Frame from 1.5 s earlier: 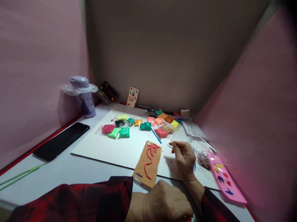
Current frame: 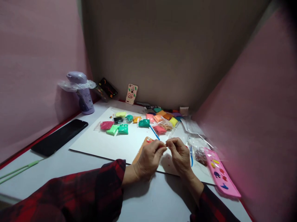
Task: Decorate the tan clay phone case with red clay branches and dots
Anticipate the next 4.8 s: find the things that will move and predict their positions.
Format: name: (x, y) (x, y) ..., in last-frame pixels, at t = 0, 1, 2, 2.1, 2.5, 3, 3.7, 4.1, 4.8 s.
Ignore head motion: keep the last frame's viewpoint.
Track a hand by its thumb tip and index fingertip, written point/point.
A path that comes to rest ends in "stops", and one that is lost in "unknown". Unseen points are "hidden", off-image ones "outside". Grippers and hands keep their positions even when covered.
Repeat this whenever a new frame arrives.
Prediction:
small red clay piece: (166, 146) (159, 146) stops
left hand: (166, 147)/(166, 151) (160, 142)/(155, 150) stops
right hand: (169, 141)/(168, 144) (160, 150)/(158, 149) stops

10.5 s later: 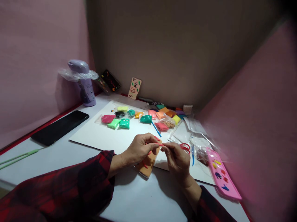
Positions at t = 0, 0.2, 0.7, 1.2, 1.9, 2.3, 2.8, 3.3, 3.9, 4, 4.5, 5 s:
left hand: (162, 144)/(159, 148) (162, 145)/(160, 145) (160, 143)/(159, 146) (161, 145)/(160, 147) (161, 146)/(161, 147) (161, 146)/(161, 147) (159, 138)/(160, 143) (159, 140)/(156, 147) (161, 143)/(158, 146) stops

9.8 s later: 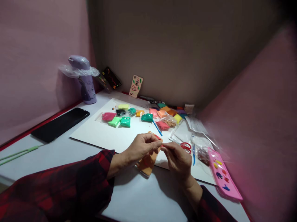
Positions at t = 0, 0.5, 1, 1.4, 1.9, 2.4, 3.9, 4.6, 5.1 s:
small red clay piece: (162, 145) (162, 145) (161, 144) (160, 144) (160, 144) (162, 145) (146, 136) (149, 137) (149, 137)
left hand: (163, 142)/(158, 148) (163, 141)/(158, 149) (162, 139)/(156, 147) (161, 138)/(156, 146) (161, 137)/(157, 145) (163, 142)/(158, 149) (145, 136)/(146, 136) (147, 137)/(147, 139) (147, 136)/(147, 139)

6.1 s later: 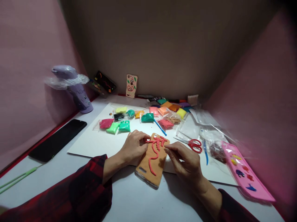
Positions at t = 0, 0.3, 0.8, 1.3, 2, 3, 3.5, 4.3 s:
small red clay piece: (150, 142) (150, 142) (151, 142) (150, 142) (159, 149) (157, 150) (158, 149) (161, 148)
left hand: (146, 144)/(151, 140) (147, 144)/(150, 140) (148, 141)/(149, 144) (147, 140)/(149, 141) (156, 148)/(157, 150) (154, 151)/(155, 154) (156, 147)/(157, 151) (141, 140)/(146, 139)
right hand: (168, 150)/(164, 149) (168, 150)/(165, 149) (167, 150)/(164, 149) (166, 151)/(164, 150) (162, 153)/(159, 148) (162, 155)/(157, 152) (163, 152)/(160, 149) (165, 150)/(162, 148)

